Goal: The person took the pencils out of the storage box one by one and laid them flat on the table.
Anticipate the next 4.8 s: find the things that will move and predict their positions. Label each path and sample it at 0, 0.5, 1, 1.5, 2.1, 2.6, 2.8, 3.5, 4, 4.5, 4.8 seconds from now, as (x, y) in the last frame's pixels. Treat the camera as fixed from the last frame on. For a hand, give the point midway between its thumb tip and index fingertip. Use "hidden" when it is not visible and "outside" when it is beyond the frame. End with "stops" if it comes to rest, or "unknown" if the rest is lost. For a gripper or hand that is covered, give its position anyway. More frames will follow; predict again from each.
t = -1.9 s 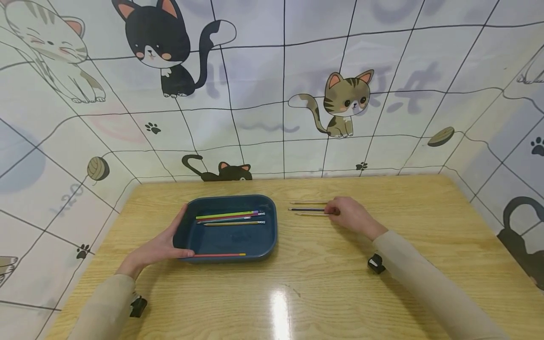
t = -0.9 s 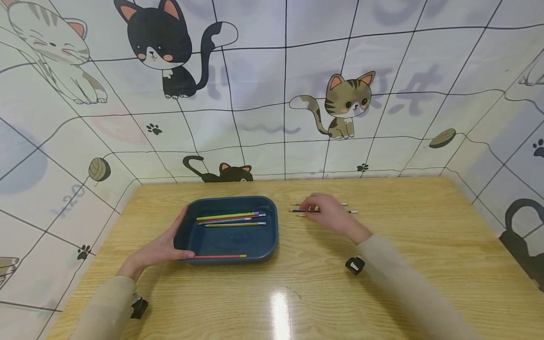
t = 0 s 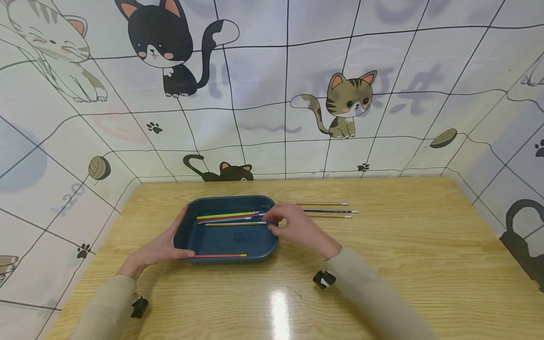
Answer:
orange-red pencil with yellow end: (218, 256) (218, 256) (218, 256) (218, 256) (218, 256) (217, 249) (217, 244) (233, 227) (261, 217) (293, 214) (308, 217)
right hand: (269, 226) (245, 241) (231, 250) (231, 253) (231, 254) (230, 248) (231, 245) (250, 227) (277, 219) (307, 216) (320, 219)

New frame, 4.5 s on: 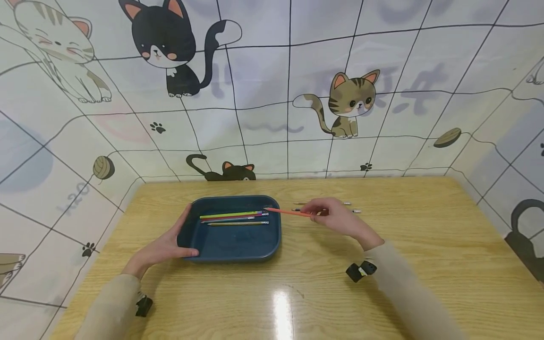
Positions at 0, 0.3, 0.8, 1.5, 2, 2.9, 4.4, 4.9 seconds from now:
orange-red pencil with yellow end: (295, 213) (310, 217) (322, 220) (326, 221) stops
right hand: (309, 215) (323, 219) (335, 223) (338, 223) (339, 223) (327, 221) (255, 224) (242, 226)

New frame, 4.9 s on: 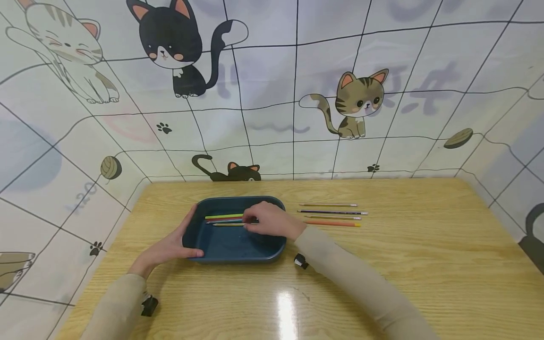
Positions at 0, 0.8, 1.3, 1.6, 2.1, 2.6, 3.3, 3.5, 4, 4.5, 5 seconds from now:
golden-yellow pencil with white eraser: (241, 225) (242, 226) (238, 229) (235, 224) (231, 221) (234, 216) (254, 215) (263, 215) (287, 218) (314, 220) (333, 228)
right hand: (247, 227) (247, 230) (245, 228) (245, 225) (241, 222) (245, 217) (267, 216) (275, 216) (298, 220) (324, 223) (340, 230)

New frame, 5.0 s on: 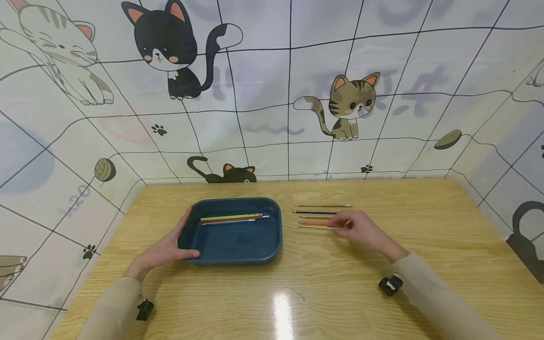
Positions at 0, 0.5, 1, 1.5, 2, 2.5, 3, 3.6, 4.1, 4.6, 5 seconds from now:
right hand: (334, 230) (338, 231) (337, 234) (337, 233) (338, 233) (336, 230) (322, 228) (292, 224) (269, 219) (247, 223) (243, 225)

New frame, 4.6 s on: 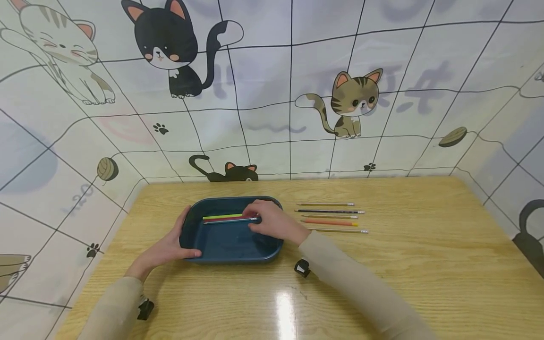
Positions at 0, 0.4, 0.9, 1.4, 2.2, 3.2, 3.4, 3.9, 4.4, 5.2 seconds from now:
light blue pencil: (230, 221) (230, 221) (231, 223) (234, 226) (233, 223) (231, 215) (237, 214) (260, 218) (284, 222) (313, 230)
right hand: (249, 222) (245, 223) (243, 226) (246, 228) (243, 225) (250, 217) (255, 216) (276, 219) (301, 224) (331, 233)

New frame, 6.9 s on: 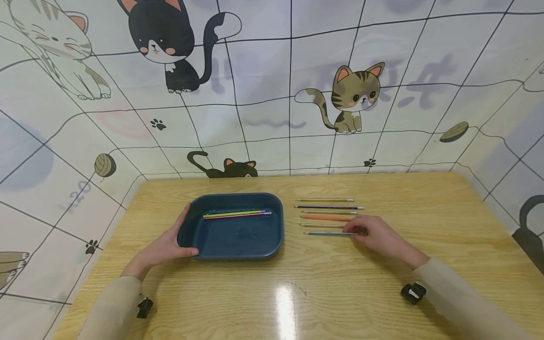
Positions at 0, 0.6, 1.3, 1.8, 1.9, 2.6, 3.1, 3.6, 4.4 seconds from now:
right hand: (351, 235) (350, 235) (347, 232) (330, 231) (326, 231) (292, 223) (273, 217) (255, 218) (244, 218)

